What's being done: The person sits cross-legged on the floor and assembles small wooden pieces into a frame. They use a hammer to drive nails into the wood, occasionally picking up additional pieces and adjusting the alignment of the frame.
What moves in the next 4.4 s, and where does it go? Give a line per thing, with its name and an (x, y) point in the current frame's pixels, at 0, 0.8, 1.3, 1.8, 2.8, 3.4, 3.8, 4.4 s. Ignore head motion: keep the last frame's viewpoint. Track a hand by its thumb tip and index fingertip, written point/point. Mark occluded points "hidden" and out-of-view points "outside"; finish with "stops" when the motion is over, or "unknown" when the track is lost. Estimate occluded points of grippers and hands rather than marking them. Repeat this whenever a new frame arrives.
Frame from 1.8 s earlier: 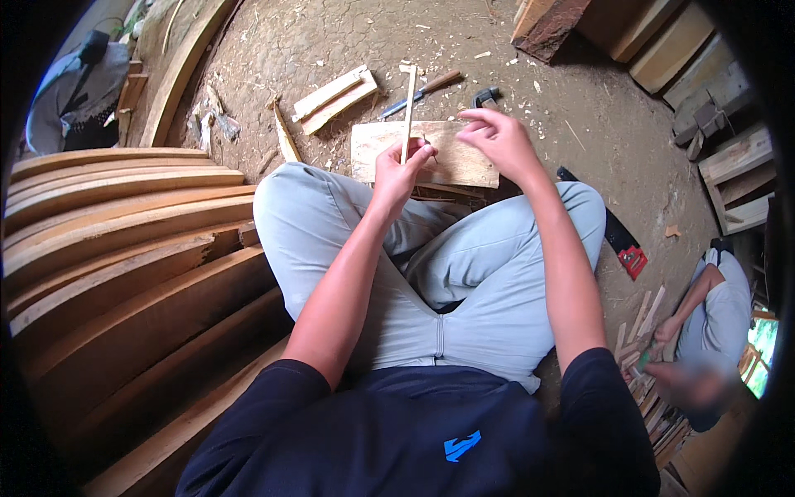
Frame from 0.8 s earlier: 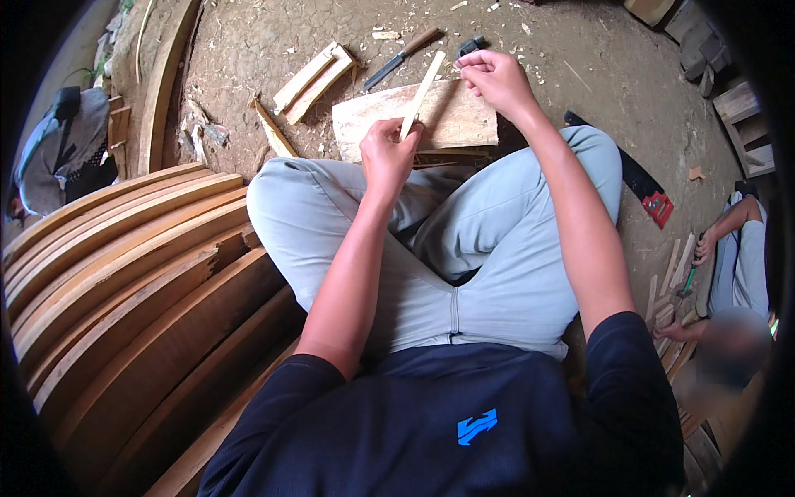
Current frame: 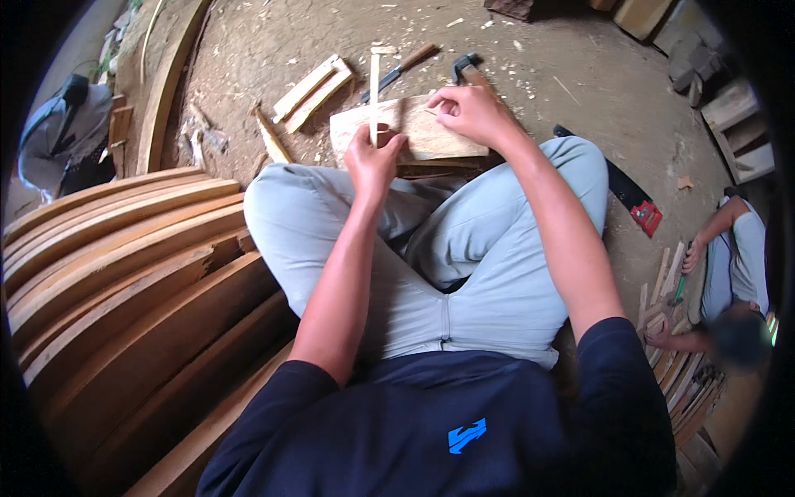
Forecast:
thin wooden strip: (374, 99) (378, 95) (391, 95) (413, 93) (367, 116) (370, 124) (375, 126) (368, 107)
left hand: (404, 134)/(386, 131) (405, 131)/(395, 128) (419, 131)/(410, 127) (397, 125)/(406, 138) (389, 121)/(384, 120) (395, 125)/(390, 129) (401, 125)/(389, 129) (402, 114)/(388, 107)
right hand: (439, 117)/(432, 107) (553, 87)/(553, 80) (424, 124)/(424, 117) (457, 81)/(454, 77) (420, 117)/(426, 115) (424, 125)/(432, 122) (440, 121)/(448, 119) (428, 129)/(439, 136)

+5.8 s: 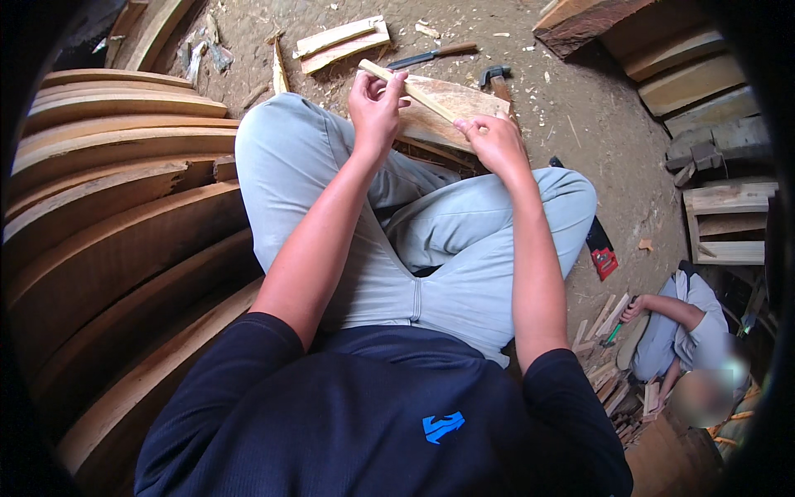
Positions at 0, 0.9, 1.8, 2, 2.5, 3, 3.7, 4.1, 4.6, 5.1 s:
thin wooden strip: (412, 92) (432, 111) (410, 106) (407, 105) (409, 107) (418, 111) stops
claw hammer with wooden handle: (502, 97) (502, 97) (502, 97) (502, 97) (502, 97) (502, 97) (505, 121) (507, 94) (590, 119) (536, 153)
small metal nail: hidden hidden hidden hidden hidden hidden (450, 100) (498, 100) (494, 104) (503, 109)
left hand: (400, 74)/(394, 73) (419, 94)/(394, 93) (467, 132)/(466, 123) (467, 133)/(466, 119) (470, 136)/(469, 121) (461, 97)/(467, 100) (450, 104)/(450, 99) (496, 99)/(497, 95) (485, 103)/(488, 99) (495, 105)/(493, 99)
right hand: (457, 125)/(471, 135) (511, 120)/(512, 117) (481, 126)/(486, 126) (481, 126)/(486, 126) (484, 124)/(488, 123) (477, 135)/(478, 124) (499, 111)/(507, 108) (504, 100)/(516, 100) (586, 99)/(580, 110) (536, 163)/(535, 167)

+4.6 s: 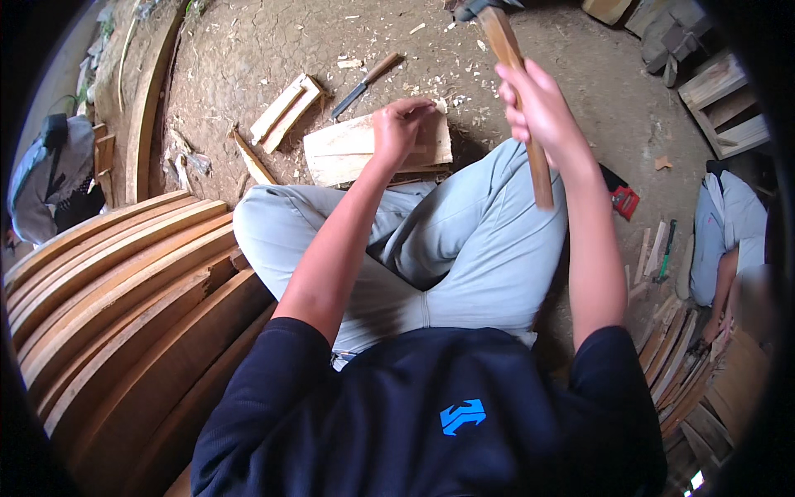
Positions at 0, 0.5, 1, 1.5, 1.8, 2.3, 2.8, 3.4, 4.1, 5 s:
claw hammer with wooden handle: (517, 82) (481, 143) (472, 130) (465, 133) (467, 135) (465, 134) (477, 132) (475, 131) (460, 137) (523, 162)
left hand: (427, 108)/(429, 102) (435, 106)/(432, 101) (436, 109)/(436, 101) (434, 109)/(435, 102) (435, 109)/(436, 103) (437, 107)/(436, 100) (438, 107)/(438, 101) (442, 108)/(439, 101) (433, 110)/(429, 105) (415, 131)/(403, 119)
right hand: (499, 66)/(503, 78) (478, 157)/(486, 156) (463, 143)/(475, 143) (458, 147)/(471, 146) (458, 148)/(473, 146) (459, 150)/(475, 145) (465, 149)/(481, 147) (460, 148)/(476, 150) (456, 154)/(470, 159) (523, 171)/(523, 185)

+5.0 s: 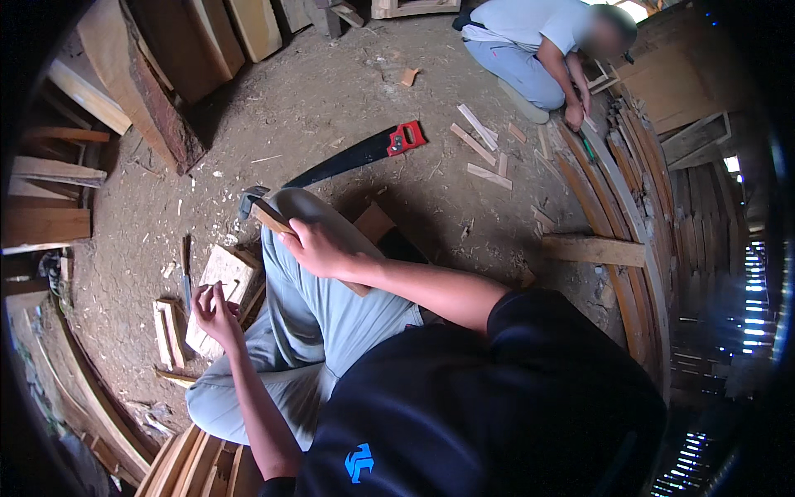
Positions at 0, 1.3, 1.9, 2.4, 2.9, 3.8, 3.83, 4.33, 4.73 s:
claw hammer with wooden handle: (283, 226) (289, 228) (237, 260) (233, 260) (226, 250) (294, 178) (297, 174) (248, 279) (251, 291)
left hand: (216, 284)/(207, 284) (218, 256)/(216, 254) (220, 253)/(215, 251) (222, 250)/(218, 249) (221, 250)/(217, 248) (165, 285)/(169, 282) (160, 289)/(165, 286) (129, 310)/(125, 287) (145, 297)/(126, 277)
right hand: (282, 235)/(296, 239) (289, 230)/(303, 240) (243, 268)/(253, 258) (240, 269)/(248, 256) (233, 261)/(244, 250) (295, 199)/(303, 200) (295, 198)/(303, 197) (268, 285)/(257, 265) (265, 289)/(249, 268)

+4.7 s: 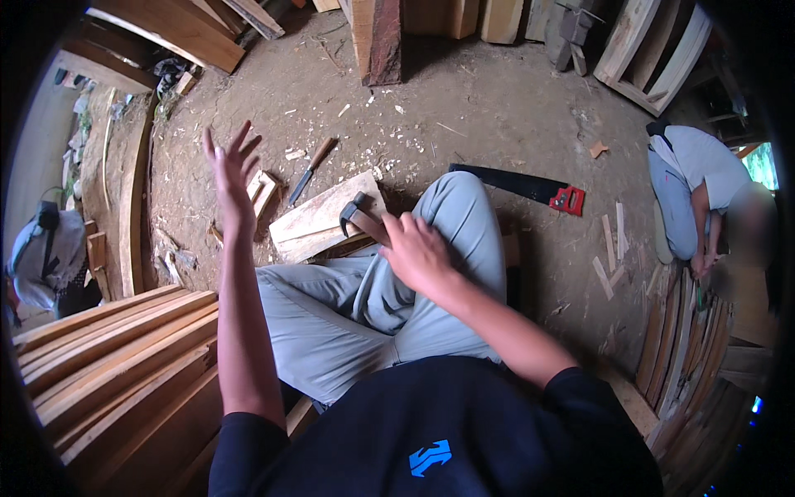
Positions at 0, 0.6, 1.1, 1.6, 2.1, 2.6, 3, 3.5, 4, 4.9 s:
claw hammer with wooden handle: (380, 232) (402, 251) (402, 251) (402, 251) (402, 251) (402, 251) (402, 251) (402, 251) (402, 251) (384, 237)
small metal nail: hidden hidden hidden hidden hidden hidden hidden hidden (366, 255) (345, 195)
left hand: (277, 162)/(268, 131) (281, 193)/(281, 183) (279, 193)/(280, 185) (249, 203)/(263, 209) (242, 221)/(264, 218) (382, 223)/(382, 205) (367, 231)/(365, 221) (353, 227)/(359, 224) (366, 265)/(377, 257) (344, 198)/(340, 196)
right hand: (392, 240)/(392, 212) (463, 157)/(465, 156) (457, 163)/(459, 163) (482, 139)/(482, 134) (479, 157)/(478, 152) (392, 212)/(385, 204) (377, 216)/(378, 197) (359, 209)/(366, 190) (367, 252)/(383, 212) (397, 260)/(403, 224)

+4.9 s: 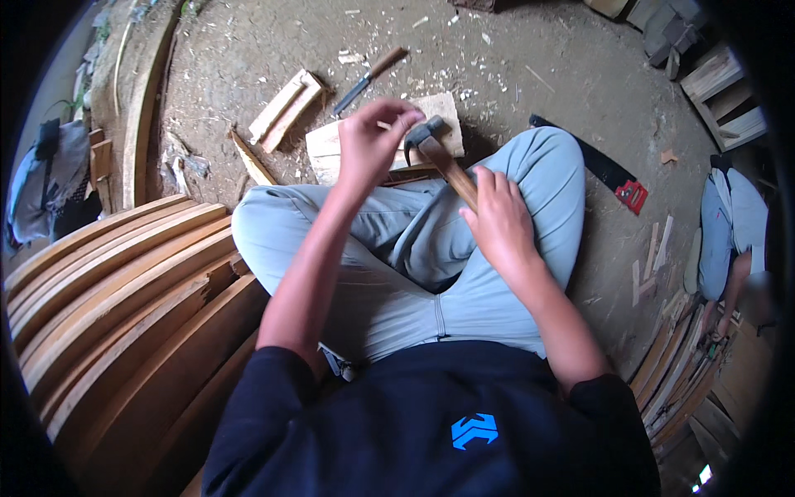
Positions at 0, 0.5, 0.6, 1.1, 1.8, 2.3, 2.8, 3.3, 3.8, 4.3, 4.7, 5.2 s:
claw hammer with wooden handle: (457, 178) (520, 158) (521, 158) (501, 158) (487, 144) (507, 130) (487, 143) (503, 131) (489, 145) (475, 156) (485, 142) (481, 149)
small metal nail: (421, 116) (447, 98) (449, 95) (449, 104) (450, 99) stops
left hand: (420, 119)/(413, 115) (442, 100)/(437, 93) (441, 100)/(436, 92) (445, 103)/(442, 96) stops
right hand: (464, 208)/(483, 169) (513, 174)/(509, 179) (516, 168)/(508, 171) (496, 166)/(494, 176) (488, 160)/(500, 156) (499, 153)/(506, 150) (485, 162)/(498, 151) (489, 161)/(505, 151) (483, 164)/(497, 156) (470, 162)/(475, 171) (473, 151)/(486, 160) (470, 154)/(483, 161)

